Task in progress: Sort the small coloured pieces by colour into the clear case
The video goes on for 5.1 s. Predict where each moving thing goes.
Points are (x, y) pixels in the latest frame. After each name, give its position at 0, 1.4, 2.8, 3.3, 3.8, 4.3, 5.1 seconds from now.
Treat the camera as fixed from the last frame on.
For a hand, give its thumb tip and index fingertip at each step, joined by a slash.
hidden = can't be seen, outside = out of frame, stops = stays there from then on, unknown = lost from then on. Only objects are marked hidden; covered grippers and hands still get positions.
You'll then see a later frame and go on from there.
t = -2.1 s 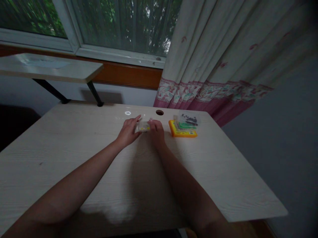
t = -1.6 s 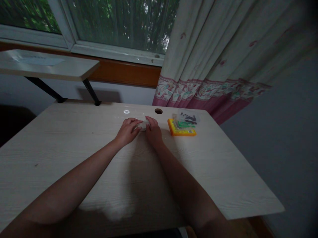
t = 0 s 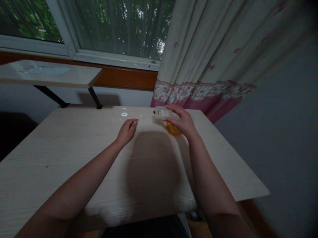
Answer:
small clear plastic case: (162, 113) (186, 114) stops
right hand: (164, 119)/(165, 108) (186, 122)/(186, 108) (160, 169)/(157, 146) (159, 171)/(155, 149) stops

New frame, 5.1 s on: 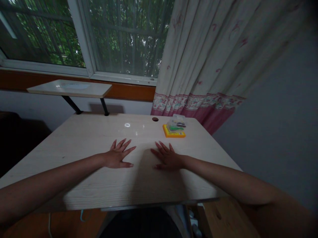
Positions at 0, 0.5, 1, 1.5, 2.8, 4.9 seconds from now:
small clear plastic case: (179, 118) (179, 118) (179, 118) (174, 118) (152, 125) (110, 140)
clear hinged case for brown pieces: (177, 123) (177, 123) (177, 123) (174, 123) (151, 130) (148, 131)
clear hinged case for green pieces: (175, 128) (175, 128) (175, 128) (174, 128) (150, 135) (149, 136)
flat orange and yellow box: (174, 133) (174, 133) (174, 133) (174, 133) (151, 141) (150, 140)
small dark brown pieces: (181, 125) (181, 125) hidden hidden (153, 132) (149, 131)
small green pieces: (175, 128) (175, 128) (175, 128) (173, 129) (149, 136) (148, 137)

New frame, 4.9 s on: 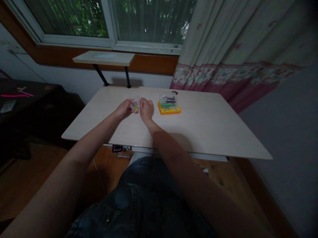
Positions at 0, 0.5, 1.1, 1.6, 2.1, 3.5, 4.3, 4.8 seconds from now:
small clear plastic case: (135, 106) (136, 103) (139, 107) (138, 108) (137, 104) hidden (128, 95) (128, 95)
clear hinged case for brown pieces: (168, 99) (168, 99) (168, 99) (168, 99) (168, 99) (169, 98) (143, 103) (142, 109)
small dark brown pieces: (170, 100) (170, 100) (170, 100) (170, 100) (170, 100) (171, 99) (145, 105) (143, 110)
right hand: (141, 100)/(140, 99) (142, 103)/(141, 101) (145, 108)/(142, 107) (143, 113)/(138, 103) (146, 113)/(143, 102) (168, 102)/(167, 92) (146, 110)/(144, 101) (147, 114)/(143, 106)

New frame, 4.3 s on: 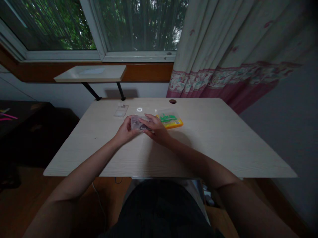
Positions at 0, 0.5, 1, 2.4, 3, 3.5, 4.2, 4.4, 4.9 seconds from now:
clear hinged case for brown pieces: (139, 122) (138, 129) (139, 129) (141, 133) (128, 118) (125, 117) (126, 118) (128, 119) (132, 122)
small dark brown pieces: (142, 125) (140, 131) (140, 131) (143, 137) (125, 121) (122, 122) (126, 124) (126, 123) (129, 125)
left hand: (138, 131)/(137, 117) (142, 137)/(136, 125) (143, 136)/(139, 127) (134, 132)/(139, 123) (117, 116)/(120, 110) (118, 119)/(117, 110) (122, 124)/(121, 110) (125, 127)/(124, 111) (130, 131)/(131, 116)
right hand: (143, 130)/(140, 120) (145, 135)/(140, 126) (146, 135)/(141, 128) (158, 120)/(152, 119) (155, 124)/(149, 119) (154, 124)/(149, 118) (153, 124)/(148, 118) stops

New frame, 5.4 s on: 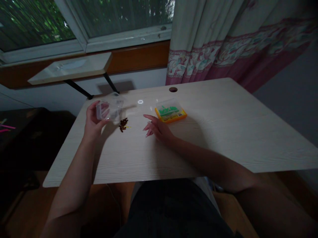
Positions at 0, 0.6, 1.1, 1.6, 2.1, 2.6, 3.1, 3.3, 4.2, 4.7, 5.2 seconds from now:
clear hinged case for brown pieces: (108, 110) hidden hidden (98, 113) (100, 111) (101, 109) (114, 99) (115, 97) (109, 97) stops
clear hinged case for green pieces: (169, 109) (169, 109) (169, 109) (169, 109) (169, 109) (169, 109) (169, 109) (169, 109) (141, 110) (122, 114) (126, 116)
small green pieces: (169, 110) (169, 110) (169, 110) (169, 110) (169, 110) (169, 110) (169, 110) (169, 110) (142, 114) (121, 116) (129, 117)
right hand: (149, 124)/(143, 116) (148, 125)/(143, 118) (148, 125)/(142, 119) (148, 125)/(142, 120) (148, 125)/(141, 121) (147, 125)/(141, 121) (146, 127)/(140, 121) (151, 122)/(144, 117) (140, 120)/(139, 105) (127, 118)/(122, 111) (129, 114)/(127, 111)

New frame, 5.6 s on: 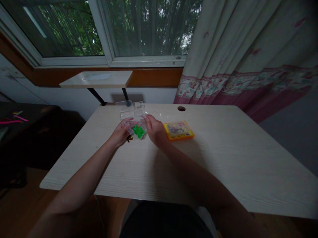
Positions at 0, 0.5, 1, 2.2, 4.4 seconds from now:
clear hinged case for green pieces: (136, 128) (131, 120) (128, 122) (133, 124) hidden
small green pieces: (139, 131) (126, 123) (123, 125) (131, 132) (130, 131)
left hand: (129, 124)/(132, 119) (118, 116)/(122, 110) (120, 123)/(120, 113) (129, 132)/(129, 115) unknown
right hand: (145, 119)/(142, 117) (145, 125)/(146, 115) (146, 126)/(147, 118) (146, 126)/(145, 121) (143, 126)/(143, 132)

